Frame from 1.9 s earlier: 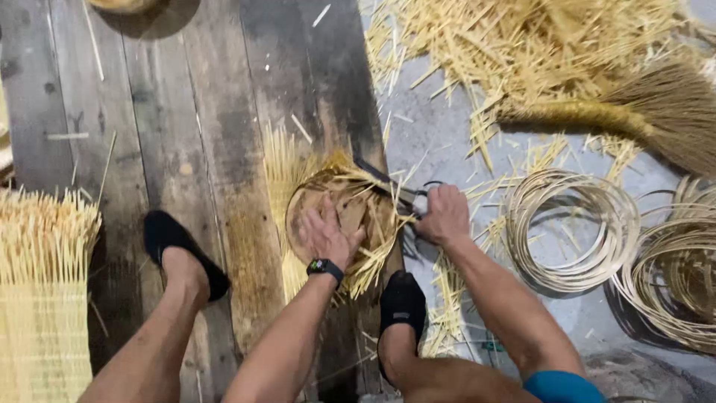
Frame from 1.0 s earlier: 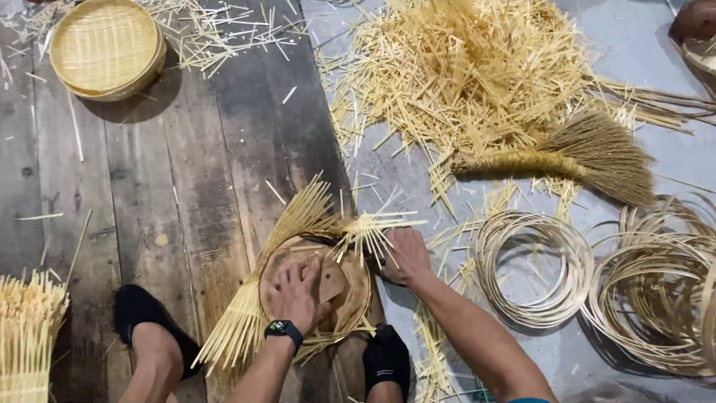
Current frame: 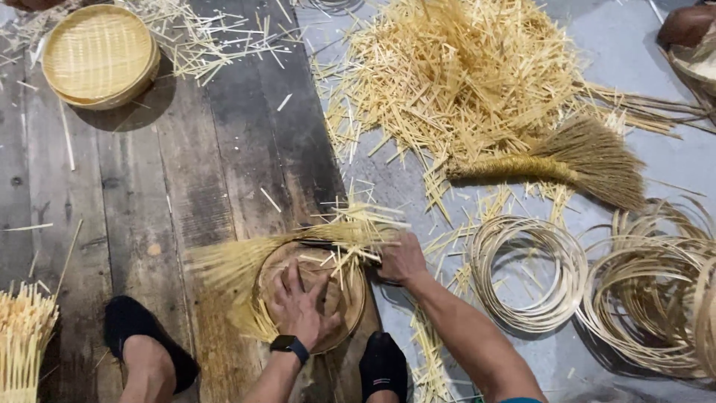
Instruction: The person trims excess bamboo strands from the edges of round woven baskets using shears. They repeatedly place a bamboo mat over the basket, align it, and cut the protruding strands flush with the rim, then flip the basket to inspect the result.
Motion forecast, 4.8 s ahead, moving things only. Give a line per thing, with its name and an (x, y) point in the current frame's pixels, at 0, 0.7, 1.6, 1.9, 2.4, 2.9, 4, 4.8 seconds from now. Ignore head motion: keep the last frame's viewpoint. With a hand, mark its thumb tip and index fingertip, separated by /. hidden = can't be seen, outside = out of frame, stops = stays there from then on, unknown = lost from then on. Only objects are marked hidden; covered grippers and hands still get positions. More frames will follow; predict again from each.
black metal shears: (345, 249) (366, 256) (364, 255) (360, 255) (358, 249) (356, 247) (352, 257) (408, 235)
round wooden mold with block handle: (311, 293) (316, 292) (307, 297) (305, 301) (298, 296) (297, 295) (298, 300) (320, 310)
round woven bamboo tray: (311, 294) (314, 293) (305, 298) (304, 302) (298, 296) (297, 295) (298, 300) (319, 311)
left hand: (337, 321)/(327, 277) (344, 303)/(291, 264) (316, 325)/(307, 267) (295, 318)/(308, 272) (291, 315)/(302, 269) (328, 321)/(316, 284) (302, 340)/(319, 306) (335, 257)/(326, 257)
right hand: (381, 263)/(376, 244) (395, 262)/(407, 257) (396, 265)/(401, 246) (382, 253)/(385, 246) (380, 260)/(382, 243) (387, 265)/(376, 239) (375, 272)/(388, 253) (363, 280)/(365, 274)

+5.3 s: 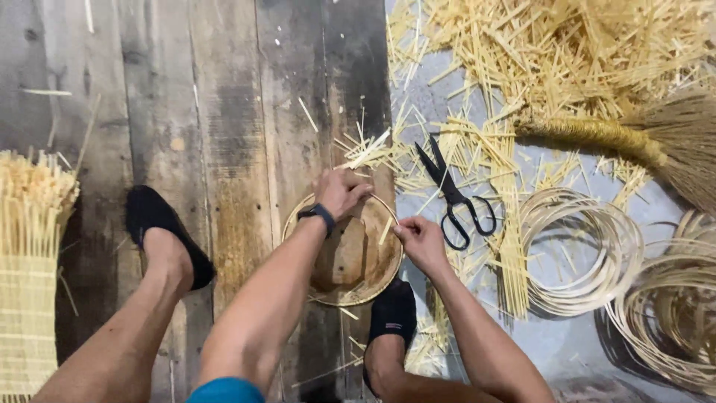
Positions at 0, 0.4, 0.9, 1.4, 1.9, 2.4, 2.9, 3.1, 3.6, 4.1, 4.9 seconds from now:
round wooden mold with block handle: (343, 247) (338, 238) (342, 221) (342, 223) (345, 213) (337, 213) (376, 222) (386, 234) (374, 234) (391, 249) (437, 251)
round woven bamboo tray: (342, 249) (335, 243) (342, 230) (347, 236) (351, 225) (343, 227) (372, 232) (385, 233) (366, 235) (309, 226) outside
left hand: (369, 189)/(365, 186) (293, 212)/(285, 212) (287, 232)/(302, 230) (316, 264)/(331, 261) (321, 253)/(328, 253) (332, 262)/(321, 245) (327, 256)/(321, 225) (357, 251)/(348, 207) (349, 243)/(340, 212) (250, 203)/(252, 189) (354, 149)/(362, 160)
right hand: (396, 228)/(400, 227) (392, 241)/(392, 240) (391, 247)/(382, 251) (385, 254)/(381, 255) (385, 251)/(381, 248) (370, 258)/(368, 253) (377, 241)/(419, 216) (365, 255)/(391, 216) (358, 250)/(385, 219) (432, 253)/(398, 238) (477, 267)/(455, 233)

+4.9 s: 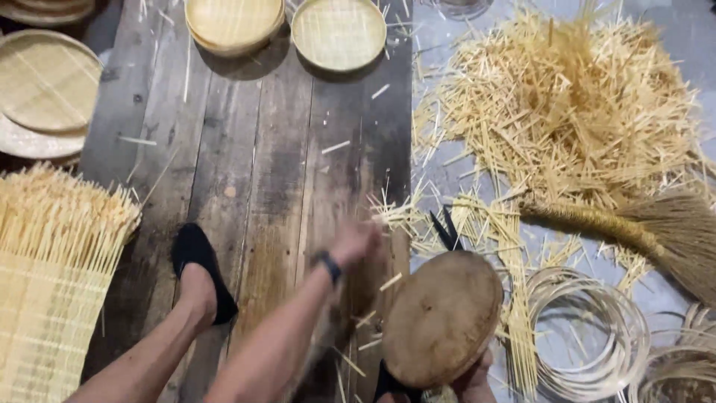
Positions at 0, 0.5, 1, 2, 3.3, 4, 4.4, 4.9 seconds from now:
round wooden mold with block handle: (443, 319) (342, 289) (340, 290) hidden hidden hidden hidden hidden
woven bamboo mat with fringed edges: (54, 302) (54, 302) outside (339, 274) (349, 270) (345, 263) (343, 270) (346, 271)
thin bamboo hoop: hidden hidden hidden hidden hidden (614, 335) (648, 359) (520, 241)
thin bamboo hoop: hidden hidden hidden hidden hidden (608, 335) (640, 354) (513, 225)
left hand: (375, 225)/(379, 236) (277, 268)/(271, 255) (76, 307)/(54, 304) (323, 301)/(296, 270) (340, 317)/(362, 293) (341, 340)/(363, 290) (345, 340)/(361, 294) (372, 248)/(382, 244)
right hand: (480, 333)/(458, 305) (385, 307)/(375, 301) (390, 305)/(385, 305) (418, 296)/(423, 290) (521, 305)/(538, 303) (593, 349)/(597, 349) (647, 386)/(642, 376) (652, 256)/(639, 275)

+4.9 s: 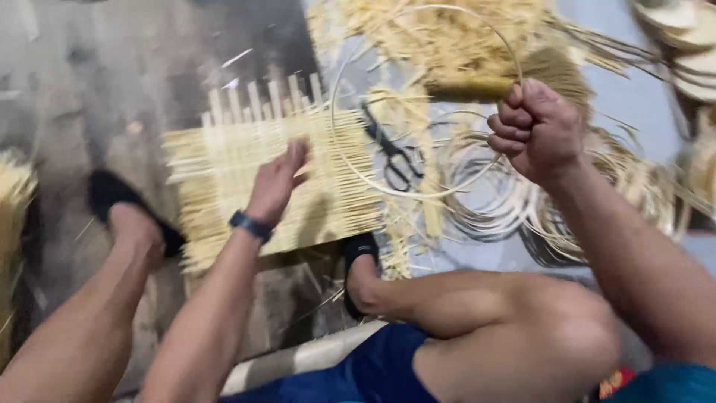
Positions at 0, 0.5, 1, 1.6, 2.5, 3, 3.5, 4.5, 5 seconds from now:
woven bamboo mat with fringed edges: (274, 179) (274, 179) (274, 179) (274, 179) (274, 179) (274, 179) (274, 179) (286, 163) (281, 177)
thin bamboo hoop: (426, 101) (319, 165) (318, 148) (287, 173) (282, 187) (284, 192) (287, 190) (293, 181) (286, 191)
thin bamboo hoop: (426, 101) (338, 159) (344, 137) (317, 161) (461, 152) stops
left hand: (293, 146)/(306, 145) (230, 146)/(241, 164) (315, 180)/(310, 178) (205, 149)/(213, 175) (227, 193)/(220, 190) (231, 205)/(225, 197) (236, 203)/(230, 198) (278, 131)/(277, 132) (273, 137)/(269, 150)
right hand: (531, 82)/(522, 102) (391, 101)/(390, 138) (370, 105)/(346, 122) (347, 114)/(340, 145) (328, 169)/(334, 161) (333, 172)/(336, 168) (337, 172)/(341, 168) (275, 243)/(265, 205) (286, 140)/(287, 136)

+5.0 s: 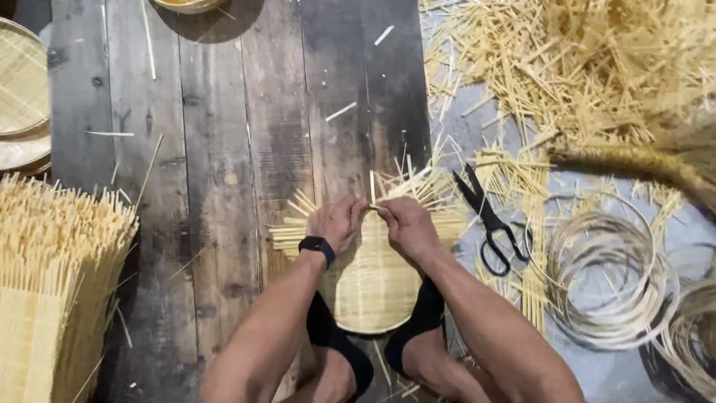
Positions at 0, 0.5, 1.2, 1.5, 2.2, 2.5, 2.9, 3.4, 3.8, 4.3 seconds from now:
black metal shears: (491, 221) (491, 221) (491, 221) (491, 221) (496, 206) (478, 217) (496, 237) (467, 199) (467, 197) (463, 208)
round wooden mold with block handle: hidden hidden hidden hidden (389, 204) (374, 212) (389, 211) stops
woven bamboo mat with fringed edges: (371, 266) (362, 257) (362, 255) (366, 254) (388, 205) (374, 215) (386, 213) (384, 212) (390, 211) (390, 210)
thin bamboo hoop: (371, 270) (362, 258) (362, 256) (367, 256) (390, 207) (375, 215) (390, 214) stops
left hand: (364, 202)/(357, 209) (360, 189)/(354, 199) (327, 201)/(322, 222) (336, 219)/(304, 204) (390, 235)/(397, 202) (389, 232)/(397, 185) (415, 237)/(400, 182) (417, 232)/(392, 189) (409, 249)/(401, 202) (421, 222)/(375, 180)
right hand: (380, 212)/(381, 205) (391, 225)/(394, 211) (389, 194)/(391, 205) (428, 203)/(426, 200) (493, 242)/(517, 216) (485, 253)/(493, 239) (494, 260)/(510, 253) (479, 213)/(494, 210) (481, 203)/(495, 200) (475, 223)/(496, 211)

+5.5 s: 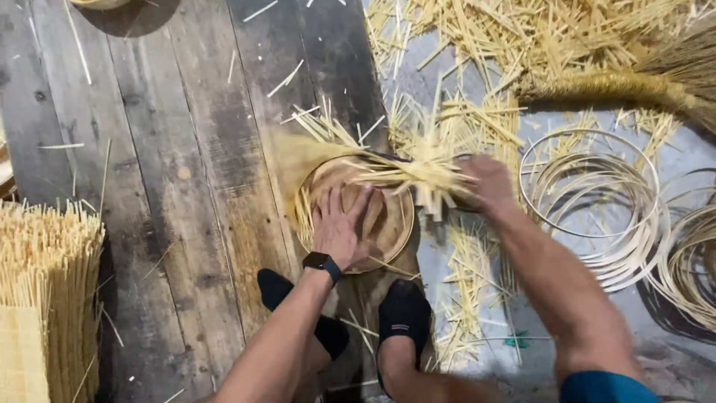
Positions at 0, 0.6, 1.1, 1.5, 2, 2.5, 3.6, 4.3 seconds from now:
black metal shears: (423, 170) (418, 169) (403, 173) (415, 171) (422, 180) (410, 179) (403, 183) (456, 155)
round wooden mold with block handle: (356, 213) (355, 218) (353, 225) (348, 223) (347, 213) (354, 223) (353, 228) (350, 231)
woven bamboo mat with fringed edges: (354, 210) (352, 216) (352, 223) (347, 221) (347, 213) (354, 223) (353, 228) (350, 231)
thin bamboo hoop: (356, 214) (353, 218) (353, 225) (348, 223) (347, 214) (354, 224) (353, 229) (350, 232)
left hand: (374, 242)/(367, 180) (356, 235)/(355, 184) (352, 229)/(368, 198) (379, 241)/(338, 186) (376, 226)/(314, 194) (374, 243)/(329, 193) (371, 250)/(331, 192) (369, 254)/(342, 196)
right hand: (453, 169)/(461, 173) (460, 180)/(469, 172) (430, 180)/(437, 171) (456, 186)/(464, 178) (454, 193)/(468, 184) (444, 199)/(457, 188) (435, 191)/(447, 187) (470, 190)/(493, 188)

